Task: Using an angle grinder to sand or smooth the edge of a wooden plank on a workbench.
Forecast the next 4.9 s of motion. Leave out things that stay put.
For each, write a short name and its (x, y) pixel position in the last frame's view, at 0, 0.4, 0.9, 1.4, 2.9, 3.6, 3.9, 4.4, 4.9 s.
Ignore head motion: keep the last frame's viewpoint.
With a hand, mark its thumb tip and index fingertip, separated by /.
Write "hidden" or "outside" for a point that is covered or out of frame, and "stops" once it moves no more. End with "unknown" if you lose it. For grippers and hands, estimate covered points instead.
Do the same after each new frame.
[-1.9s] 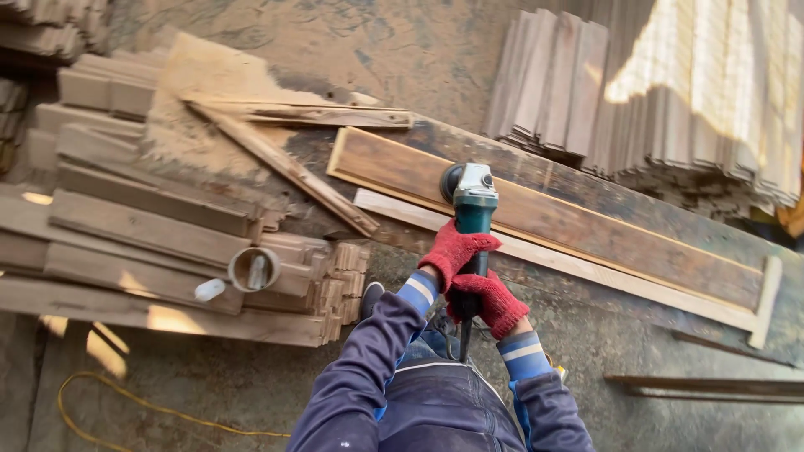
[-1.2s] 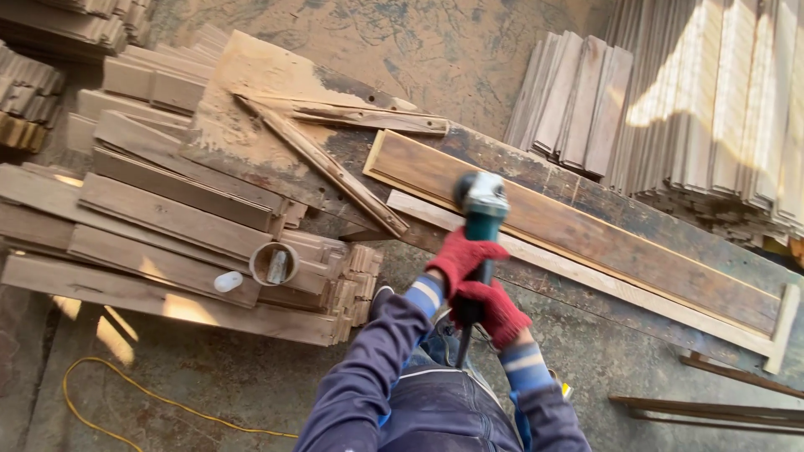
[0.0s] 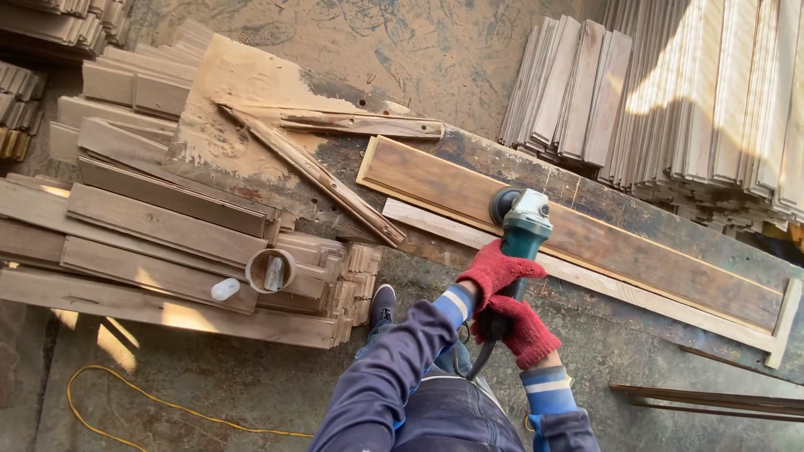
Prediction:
teal and silver angle grinder: (520, 242) (420, 202) (506, 236) (412, 203) (411, 189) (494, 232) (421, 205) (434, 217) (522, 244)
left hand: (545, 275)/(521, 253) (444, 215)/(428, 205) (530, 270)/(511, 247) (439, 216)/(421, 209) (433, 202)/(418, 193) (516, 263)/(497, 243) (447, 224)/(431, 213) (456, 234)/(439, 222) (538, 275)/(524, 261)
right hand: (484, 304)/(487, 298) (402, 265)/(411, 266) (464, 300)/(466, 287) (403, 269)/(408, 268) (392, 254)/(396, 252) (459, 298)/(460, 287) (411, 273)/(412, 273) (416, 284)/(420, 283) (495, 300)/(480, 308)

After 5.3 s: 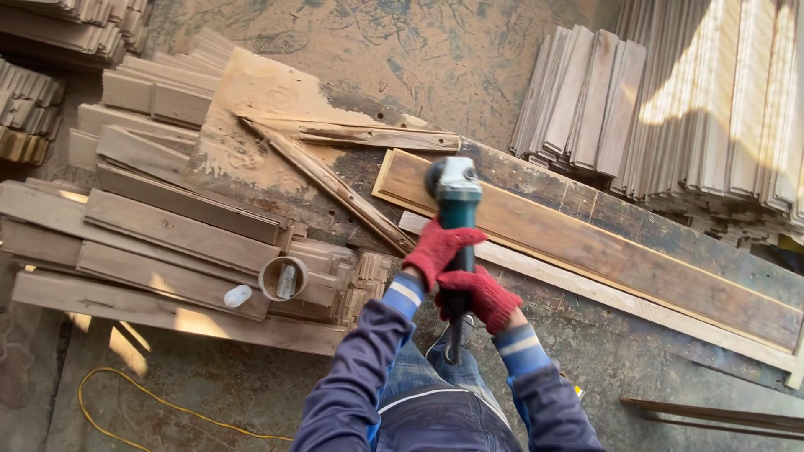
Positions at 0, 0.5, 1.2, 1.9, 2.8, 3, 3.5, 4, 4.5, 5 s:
teal and silver angle grinder: (457, 215) (464, 211) (455, 207) (436, 217) (588, 277) (539, 241) (473, 221) (532, 246) (536, 253) (556, 274)
left hand: (482, 233)/(465, 218) (491, 227)/(474, 215) (479, 223)/(462, 211) (456, 231)/(441, 222) (608, 311)/(582, 283) (551, 262)/(530, 243) (488, 233)/(469, 224) (551, 265)/(534, 253) (546, 277)/(532, 261) (578, 307)/(557, 281)
right hand: (436, 279)/(438, 279) (452, 275)/(455, 281) (442, 274)/(446, 276) (428, 287)/(432, 283) (547, 328)/(547, 324) (521, 304)/(522, 299) (472, 293)/(473, 285) (509, 309)/(509, 304) (516, 318)/(516, 313) (519, 332)/(519, 327)

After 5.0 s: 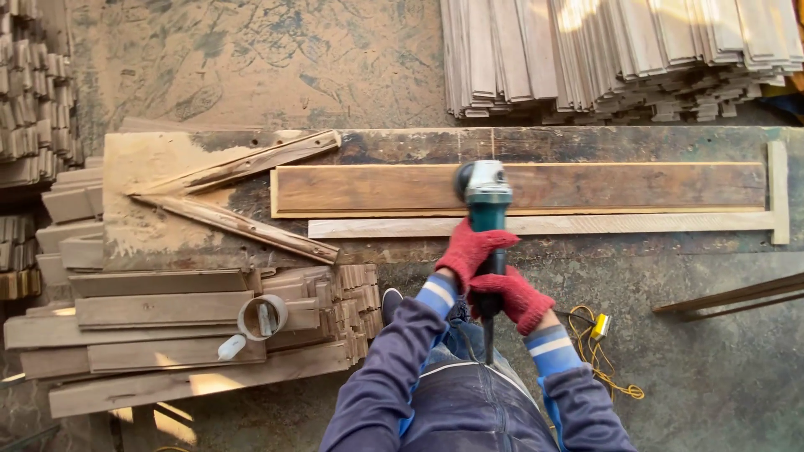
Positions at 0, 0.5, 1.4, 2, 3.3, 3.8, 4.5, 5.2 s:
teal and silver angle grinder: (487, 217) (454, 220) (475, 234) (493, 230) (498, 219) (427, 216) (494, 214) (483, 219)
left hand: (517, 241)/(496, 223) (488, 237)/(467, 223) (507, 251)/(482, 237) (525, 250)/(500, 232) (515, 220)/(508, 220) (463, 228)/(442, 217) (524, 236)/(502, 220) (512, 244)/(491, 223)
right hand: (469, 286)/(474, 280) (450, 293)/(456, 282) (476, 308)/(476, 295) (481, 302)/(483, 294) (486, 287)/(491, 280) (422, 286)/(429, 280) (473, 282)/(475, 277) (462, 291)/(464, 283)

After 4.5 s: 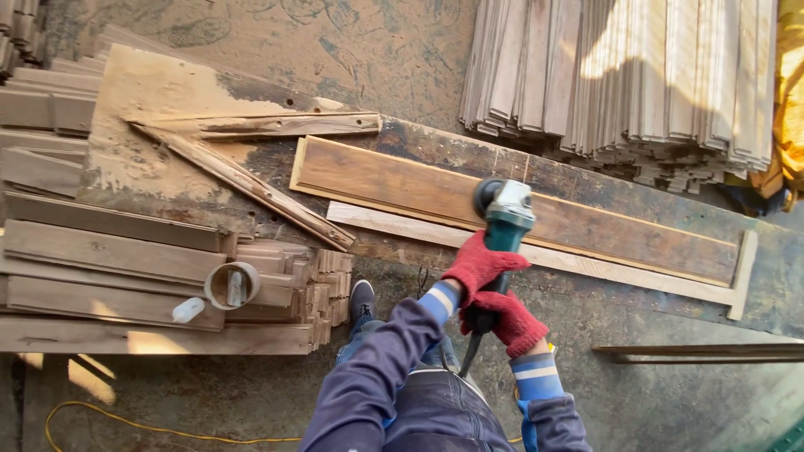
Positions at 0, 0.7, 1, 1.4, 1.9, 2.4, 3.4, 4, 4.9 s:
teal and silver angle grinder: (504, 236) (492, 239) (462, 236) (365, 214) (468, 230) (392, 212) (389, 190) (422, 191) (486, 213)
left hand: (528, 265)/(505, 243) (516, 270)/(493, 242) (490, 263)/(467, 238) (399, 228)/(377, 217) (488, 257)/(474, 236) (423, 227)/(402, 211) (423, 208)/(405, 193) (446, 208)/(428, 194) (514, 236)/(488, 216)
right hand: (469, 298)/(469, 293) (457, 305)/(459, 296) (438, 310)/(440, 298) (367, 287)/(373, 283) (449, 295)/(441, 293) (382, 285)/(389, 281) (365, 262)/(375, 257) (403, 262)/(405, 260) (468, 282)/(464, 278)

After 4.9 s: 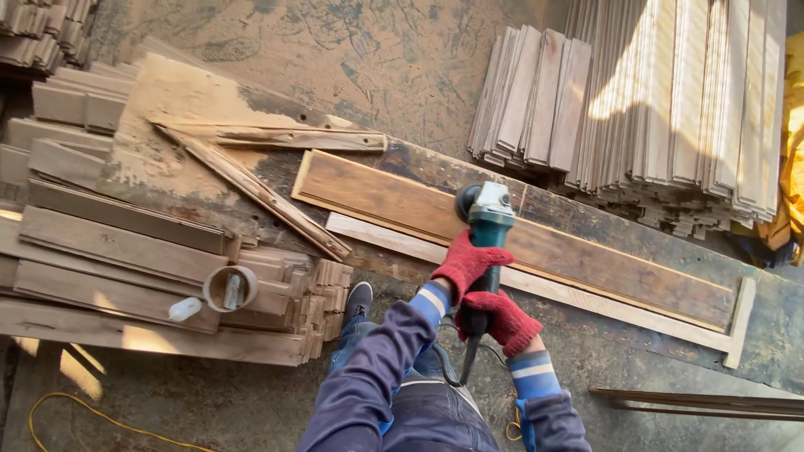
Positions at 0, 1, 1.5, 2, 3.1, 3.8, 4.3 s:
teal and silver angle grinder: (487, 235) (546, 264) (417, 217) (357, 196) (456, 233) (501, 258) (377, 219)
left hand: (514, 259)/(490, 238) (566, 289)/(542, 270) (448, 233)/(427, 220) (386, 204)/(369, 193) (474, 259)/(468, 248) (526, 285)/(502, 263) (403, 224)/(395, 222)
right hand: (465, 301)/(462, 297) (528, 324)/(513, 331) (405, 284)/(410, 288) (347, 262)/(356, 264) (427, 293)/(437, 274) (464, 310)/(469, 298) (380, 289)/(390, 281)

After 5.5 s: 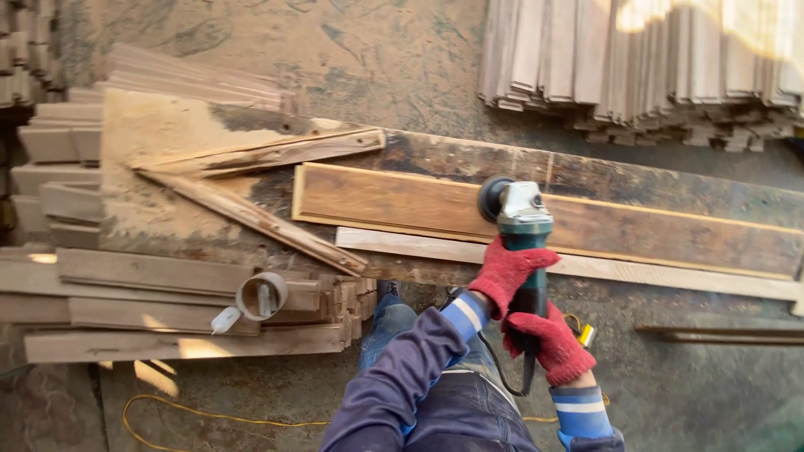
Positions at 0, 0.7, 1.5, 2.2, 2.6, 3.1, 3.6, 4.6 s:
teal and silver angle grinder: (524, 242) (325, 203) (598, 252) (406, 215) (314, 200) (503, 223) (572, 251) (355, 230)
left hand: (550, 259)/(538, 240) (360, 200)/(349, 199) (635, 274)/(601, 249) (436, 217)/(419, 209) (351, 197)/(343, 193) (528, 235)/(505, 216) (608, 273)/(572, 247) (379, 230)/(370, 224)
right hand: (517, 321)/(513, 310) (339, 283)/(355, 270) (570, 316)/(571, 317) (404, 292)/(418, 286) (322, 282)/(341, 271) (483, 298)/(491, 298) (547, 317)/(547, 319) (362, 308)/(377, 293)

